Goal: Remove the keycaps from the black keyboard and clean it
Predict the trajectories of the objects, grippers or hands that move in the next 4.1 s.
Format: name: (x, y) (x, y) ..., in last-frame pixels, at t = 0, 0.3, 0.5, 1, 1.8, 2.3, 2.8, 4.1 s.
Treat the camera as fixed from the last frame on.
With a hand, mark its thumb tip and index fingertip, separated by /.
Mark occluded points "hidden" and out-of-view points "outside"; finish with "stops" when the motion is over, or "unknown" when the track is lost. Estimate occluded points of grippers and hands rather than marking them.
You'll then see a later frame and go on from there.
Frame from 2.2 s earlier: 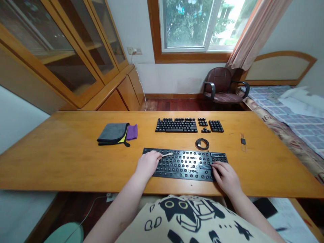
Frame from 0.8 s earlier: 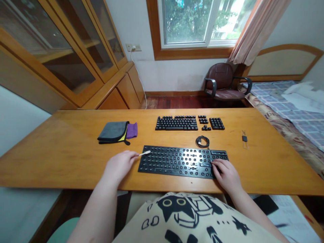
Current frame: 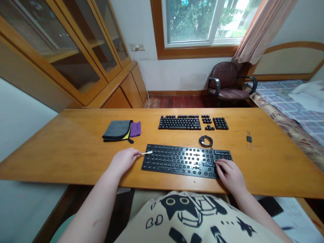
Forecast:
white cleaning toothbrush: (144, 154) (138, 151) (160, 161) (133, 158) (161, 163) (155, 163) (154, 165) (128, 161)
left hand: (138, 155)/(140, 156) (133, 155)/(135, 154) (153, 163)/(155, 163) (129, 163)/(132, 162) (150, 176)/(159, 164) (146, 176)/(151, 165) (139, 178)/(146, 167) (115, 171)/(125, 162)

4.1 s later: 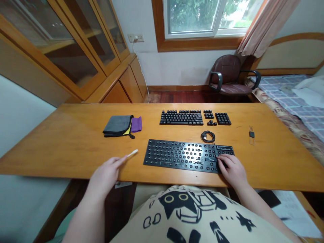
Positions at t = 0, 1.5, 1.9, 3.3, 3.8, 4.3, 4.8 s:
white cleaning toothbrush: (129, 156) (173, 163) (118, 162) (168, 168) (143, 160) (143, 164) (142, 155)
left hand: (116, 166)/(127, 157) (165, 168)/(170, 164) (111, 168)/(118, 164) (157, 182)/(166, 171) (133, 175)/(139, 164) (132, 179)/(140, 167) (132, 167)/(138, 158)

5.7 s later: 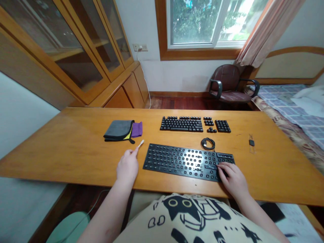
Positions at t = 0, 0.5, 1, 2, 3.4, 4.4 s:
white cleaning toothbrush: (139, 146) (141, 146) (155, 144) (179, 147) (208, 150) (131, 147)
left hand: (136, 157)/(140, 150) (139, 154)/(144, 147) (146, 149)/(152, 145) (172, 148)/(178, 147) (203, 151)/(206, 150) (121, 152)/(130, 148)

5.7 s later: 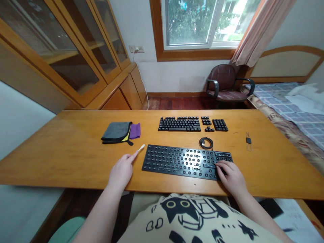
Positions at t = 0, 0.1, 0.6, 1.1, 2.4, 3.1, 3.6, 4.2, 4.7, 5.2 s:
white cleaning toothbrush: (139, 151) (141, 153) (142, 150) (145, 143) (135, 144) (150, 143) (146, 146) (138, 141) (139, 142) (146, 147)
left hand: (129, 163)/(138, 152) (128, 165)/(138, 155) (133, 156)/(143, 150) (135, 152)/(143, 143) (131, 151)/(138, 144) (136, 148)/(144, 142) (137, 148)/(144, 145) (134, 149)/(141, 143) (134, 150)/(139, 144) (133, 156)/(141, 148)

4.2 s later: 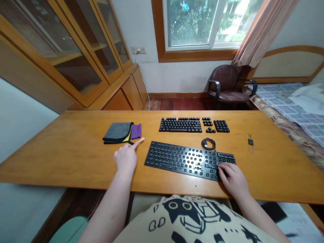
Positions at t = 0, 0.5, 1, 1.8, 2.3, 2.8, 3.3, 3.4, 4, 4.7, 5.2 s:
white cleaning toothbrush: (139, 142) (140, 143) (146, 148) (135, 146) (137, 148) (150, 148) (142, 153) (136, 151) (149, 158) (126, 156) (145, 161)
left hand: (135, 149)/(142, 143) (135, 150)/(140, 145) (134, 157)/(142, 149) (131, 156)/(138, 149) (132, 154)/(138, 148) (137, 154)/(144, 146) (131, 161)/(139, 154) (129, 162)/(138, 154) (138, 165)/(146, 159) (121, 166)/(129, 157) (132, 171)/(141, 162)

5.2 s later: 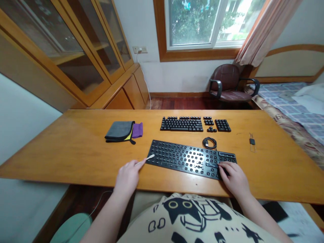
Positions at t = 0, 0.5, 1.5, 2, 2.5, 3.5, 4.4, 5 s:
white cleaning toothbrush: (147, 159) (159, 161) (157, 158) (137, 156) (138, 158) (142, 152) (139, 129) (149, 129)
left hand: (134, 168)/(143, 160) (149, 169)/(158, 161) (147, 163)/(156, 159) (128, 158)/(136, 156) (128, 164)/(137, 158) (133, 159)/(141, 153) (138, 134)/(136, 132) (146, 131)/(145, 129)

